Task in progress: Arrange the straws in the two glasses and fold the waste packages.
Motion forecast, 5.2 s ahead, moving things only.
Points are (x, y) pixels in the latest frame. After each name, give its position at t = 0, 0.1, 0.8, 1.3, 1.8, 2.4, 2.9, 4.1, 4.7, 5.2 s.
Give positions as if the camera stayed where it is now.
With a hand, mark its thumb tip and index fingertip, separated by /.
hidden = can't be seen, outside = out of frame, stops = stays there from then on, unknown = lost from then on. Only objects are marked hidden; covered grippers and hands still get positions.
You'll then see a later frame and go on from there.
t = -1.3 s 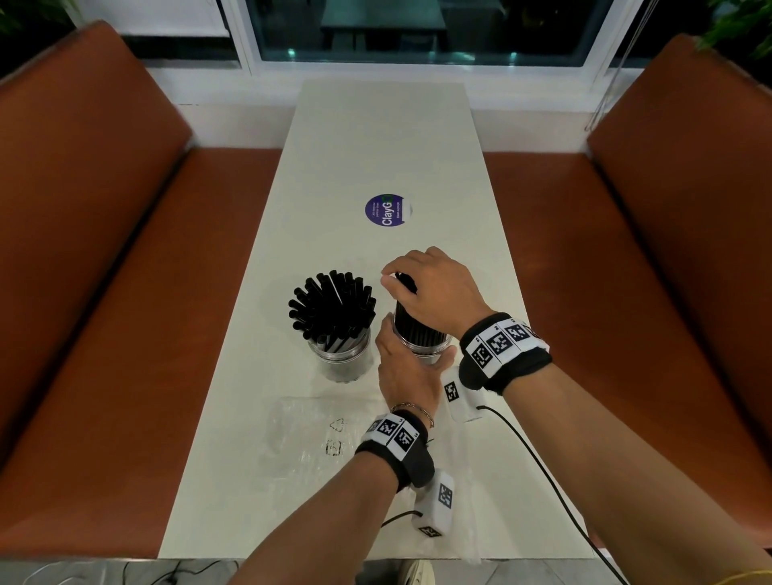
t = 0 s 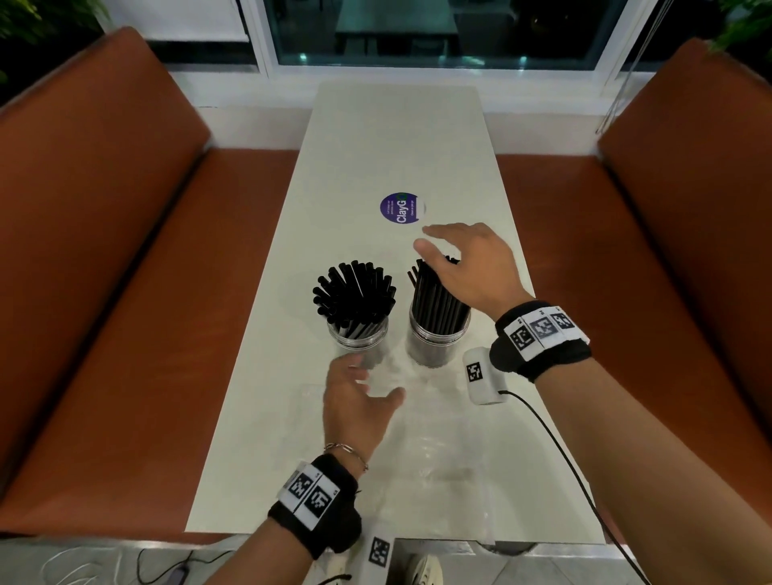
bunch of thick black straws: (355, 298) (355, 298) (335, 307) (327, 300) (336, 297) (337, 297) (344, 293) (344, 290) (357, 288) (357, 288)
clear glass jar: (361, 343) (361, 343) (342, 347) (337, 344) (346, 338) (345, 338) (351, 333) (350, 333) (358, 344) (358, 344)
left hand: (404, 391)/(363, 358) (388, 386)/(338, 355) (366, 363)/(334, 317) (379, 351)/(335, 309) (368, 352)/(342, 310) (383, 341)/(331, 309) (386, 331)/(333, 305) (388, 339)/(329, 300) (335, 359)/(285, 325) (325, 443)/(279, 408)
right hand: (421, 240)/(425, 229) (439, 223)/(442, 214) (332, 350)/(331, 265) (293, 308)/(306, 274) (313, 300)/(312, 277) (311, 284)/(317, 280) (326, 277)/(328, 278) (320, 279)/(324, 262) (385, 281)/(386, 278) (456, 445)/(474, 424)

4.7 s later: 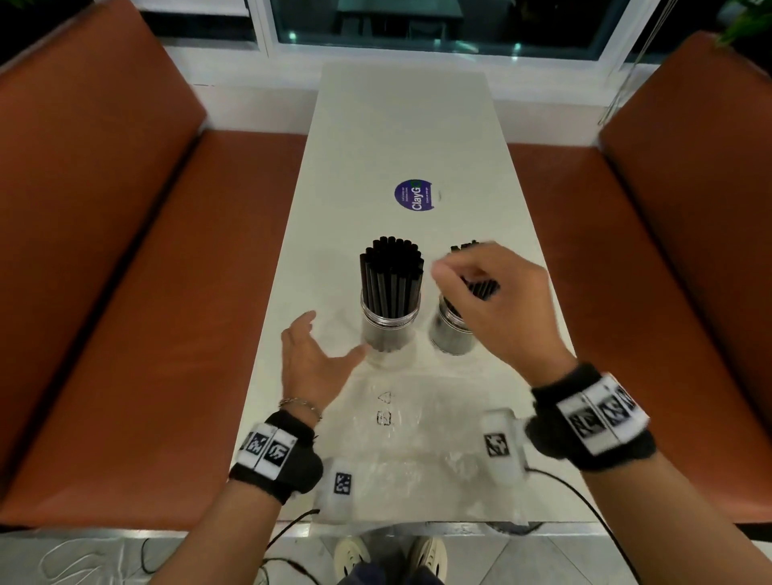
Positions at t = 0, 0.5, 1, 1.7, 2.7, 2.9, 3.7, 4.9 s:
clear plastic packaging: (417, 444) (417, 444) (413, 443) (415, 452) (420, 469) (443, 465) (411, 462) (420, 478)
left hand: (366, 347)/(312, 312) (357, 430)/(306, 396) (346, 421)/(317, 428) (348, 440)/(336, 407) (349, 430)/(372, 411) (423, 479)/(415, 418) (403, 462)/(394, 423) (403, 457)/(406, 441)
right hand: (440, 267)/(440, 264) (486, 430)/(501, 410) (472, 412)/(510, 377) (491, 458)/(491, 436) (517, 450)/(487, 458) (513, 435)/(481, 446) (415, 459)/(406, 428) (440, 480)/(423, 441)

